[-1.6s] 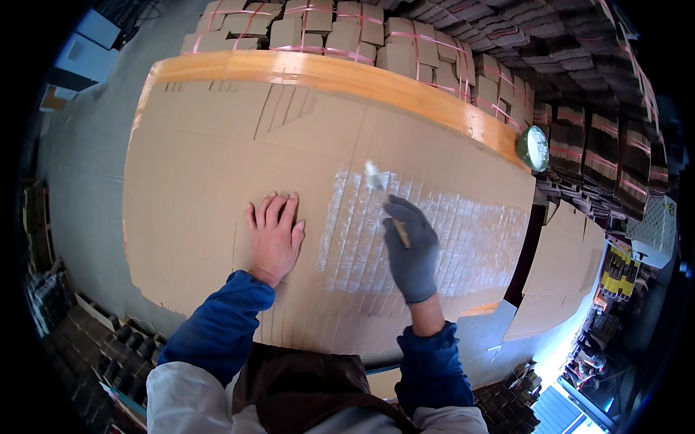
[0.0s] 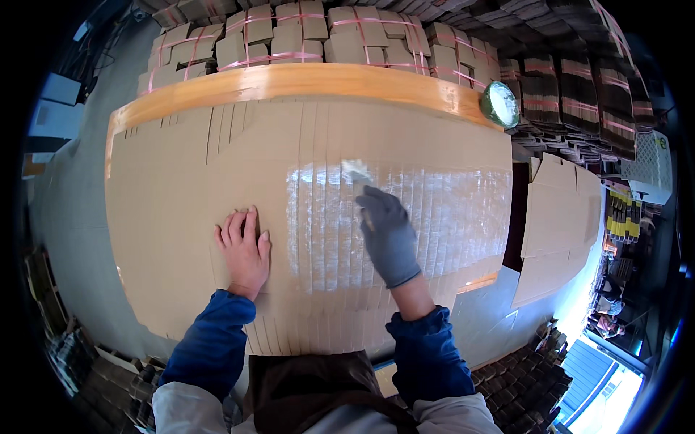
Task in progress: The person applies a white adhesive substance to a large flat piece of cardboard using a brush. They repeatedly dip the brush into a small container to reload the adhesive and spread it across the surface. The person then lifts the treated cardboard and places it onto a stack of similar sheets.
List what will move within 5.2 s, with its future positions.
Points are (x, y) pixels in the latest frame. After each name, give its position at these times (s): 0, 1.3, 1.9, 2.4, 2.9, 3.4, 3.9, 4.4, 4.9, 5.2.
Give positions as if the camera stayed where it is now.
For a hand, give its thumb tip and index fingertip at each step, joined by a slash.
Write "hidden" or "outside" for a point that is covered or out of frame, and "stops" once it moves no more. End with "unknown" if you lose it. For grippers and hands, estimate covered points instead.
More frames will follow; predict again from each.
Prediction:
wooden-handled paintbrush: (361, 190) (361, 190) (327, 182) (321, 182) (334, 183) (310, 248) (305, 294) (302, 303) (352, 276) (329, 263)
right hand: (365, 217)/(362, 202) (359, 187)/(361, 186) (331, 164)/(333, 169) (334, 159)/(335, 165) (335, 166)/(335, 170) (323, 246)/(322, 247) (315, 303)/(316, 297) (311, 312)/(312, 306) (346, 295)/(348, 288) (335, 280)/(338, 272)

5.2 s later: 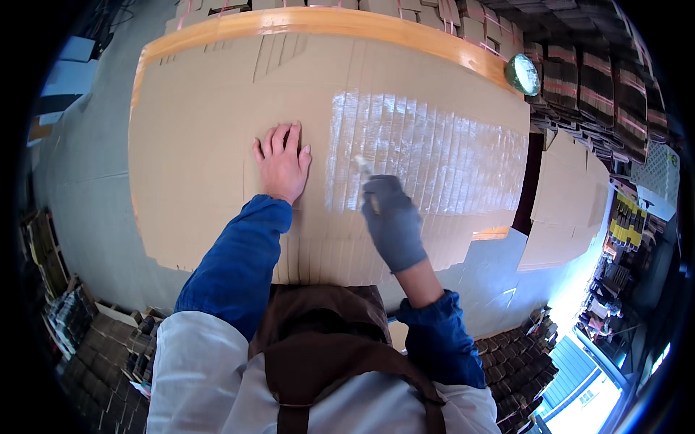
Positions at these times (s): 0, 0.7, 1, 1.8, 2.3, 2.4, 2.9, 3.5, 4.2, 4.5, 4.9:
wooden-handled paintbrush: (367, 179) (396, 157) (394, 176) (390, 209) (400, 217) (418, 212) (420, 211) (412, 136) (409, 118) (437, 129) (472, 135)
right hand: (371, 196)/(375, 188) (399, 166)/(403, 163) (397, 183)/(402, 178) (384, 226)/(386, 219) (394, 240)/(393, 231) (415, 230)/(418, 222) (412, 228)/(418, 221) (419, 157)/(416, 151) (401, 141)/(400, 138) (440, 147)/(437, 141) (463, 151)/(461, 146)

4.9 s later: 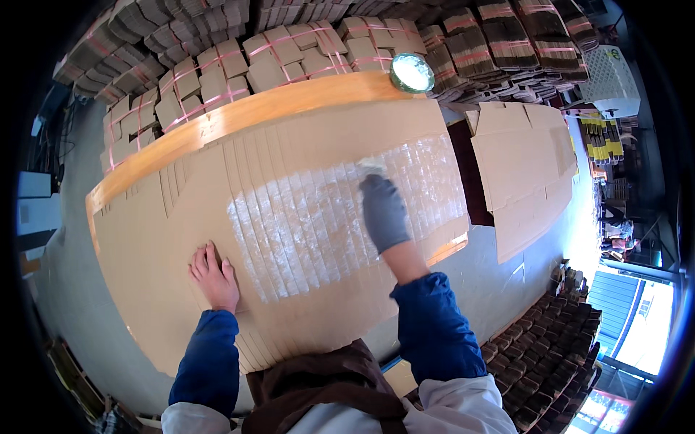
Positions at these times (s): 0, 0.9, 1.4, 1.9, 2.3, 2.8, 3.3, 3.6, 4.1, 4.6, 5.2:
wooden-handled paintbrush: (372, 174) (434, 151) (452, 142) (439, 173) (412, 171) (389, 174) (457, 167) (438, 204) (376, 267) (362, 248) (372, 242)
right hand: (369, 194)/(366, 190) (433, 164)/(429, 160) (454, 153)/(455, 149) (446, 182)/(444, 180) (406, 193)/(405, 188) (397, 189)/(394, 185) (449, 172)/(448, 170) (435, 219)/(433, 212) (391, 285)/(386, 275) (367, 263)/(368, 256) (370, 253)/(372, 247)

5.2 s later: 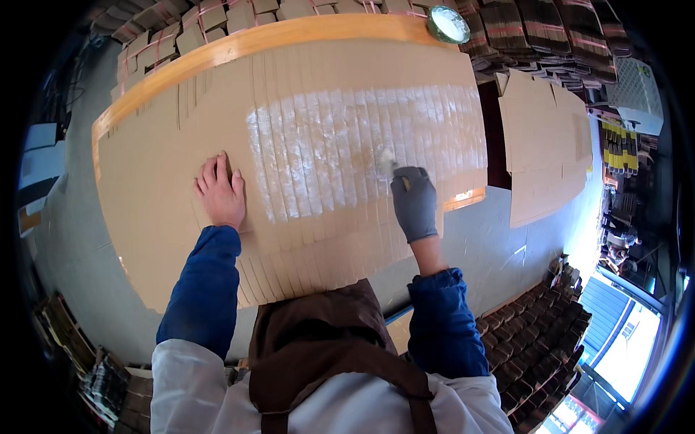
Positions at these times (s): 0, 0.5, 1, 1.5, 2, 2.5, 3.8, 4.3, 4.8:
wooden-handled paintbrush: (394, 168) (378, 180) (328, 174) (392, 176) (455, 169) (488, 142) (421, 186) (401, 185) (341, 158)
right hand: (391, 179)/(394, 173) (372, 194)/(374, 187) (331, 185)/(332, 179) (402, 187)/(403, 181) (462, 182)/(463, 175) (477, 154)/(477, 149) (418, 215)/(411, 204) (400, 206)/(397, 195) (351, 177)/(342, 169)

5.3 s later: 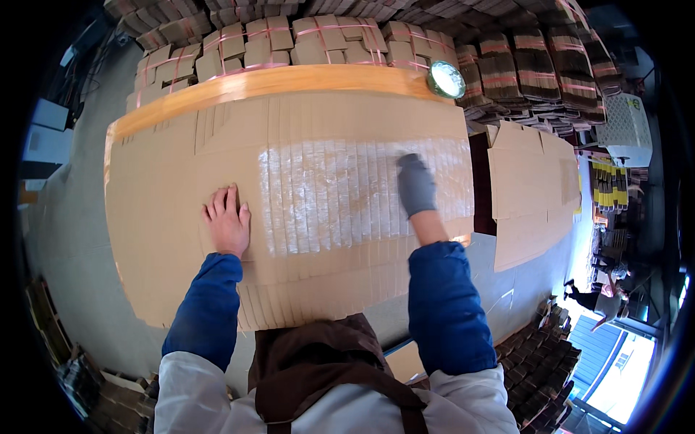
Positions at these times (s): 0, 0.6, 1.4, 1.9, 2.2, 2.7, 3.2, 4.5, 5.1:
wooden-handled paintbrush: (405, 158) (349, 183) (358, 160) (317, 174) (318, 171) (326, 155) (298, 181) (298, 176) (301, 223)
right hand: (404, 168)/(399, 162) (350, 204)/(346, 197) (359, 178)/(353, 174) (320, 196)/(316, 194) (319, 193)/(316, 192) (325, 173)/(323, 170) (297, 185)/(300, 180) (298, 160)/(302, 163) (299, 224)/(301, 223)

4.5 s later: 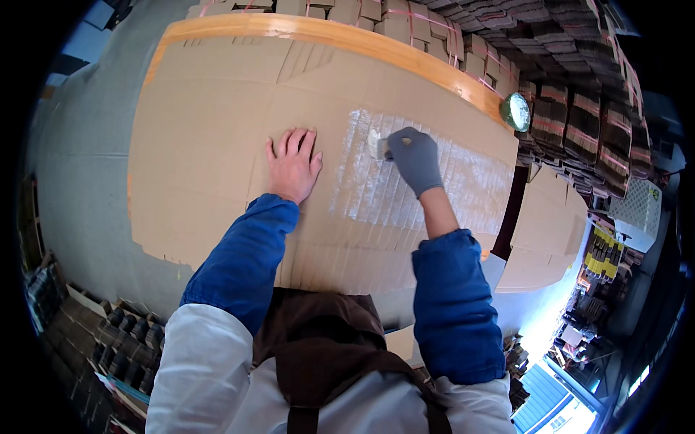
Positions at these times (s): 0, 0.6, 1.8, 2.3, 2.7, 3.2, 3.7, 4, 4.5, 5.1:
wooden-handled paintbrush: (387, 146) (379, 192) (367, 148) (372, 165) (360, 215) (365, 222) (491, 279) (483, 303) (462, 319) (434, 298)
left hand: (318, 155)/(313, 131) (318, 155)/(314, 131) (318, 154)/(314, 130) (318, 154)/(313, 130) (318, 153)/(313, 129) (314, 151)/(309, 128) (305, 147)/(300, 124) (430, 226)/(441, 213) (542, 402)/(536, 402) (473, 327)/(475, 317)
right hand: (395, 132)/(394, 135) (376, 192)/(378, 192) (379, 142)/(378, 145) (388, 159)/(386, 158) (366, 227)/(366, 220) (376, 242)/(373, 236) (490, 290)/(493, 285) (482, 310)/(486, 306) (465, 328)/(464, 323) (442, 307)/(437, 304)

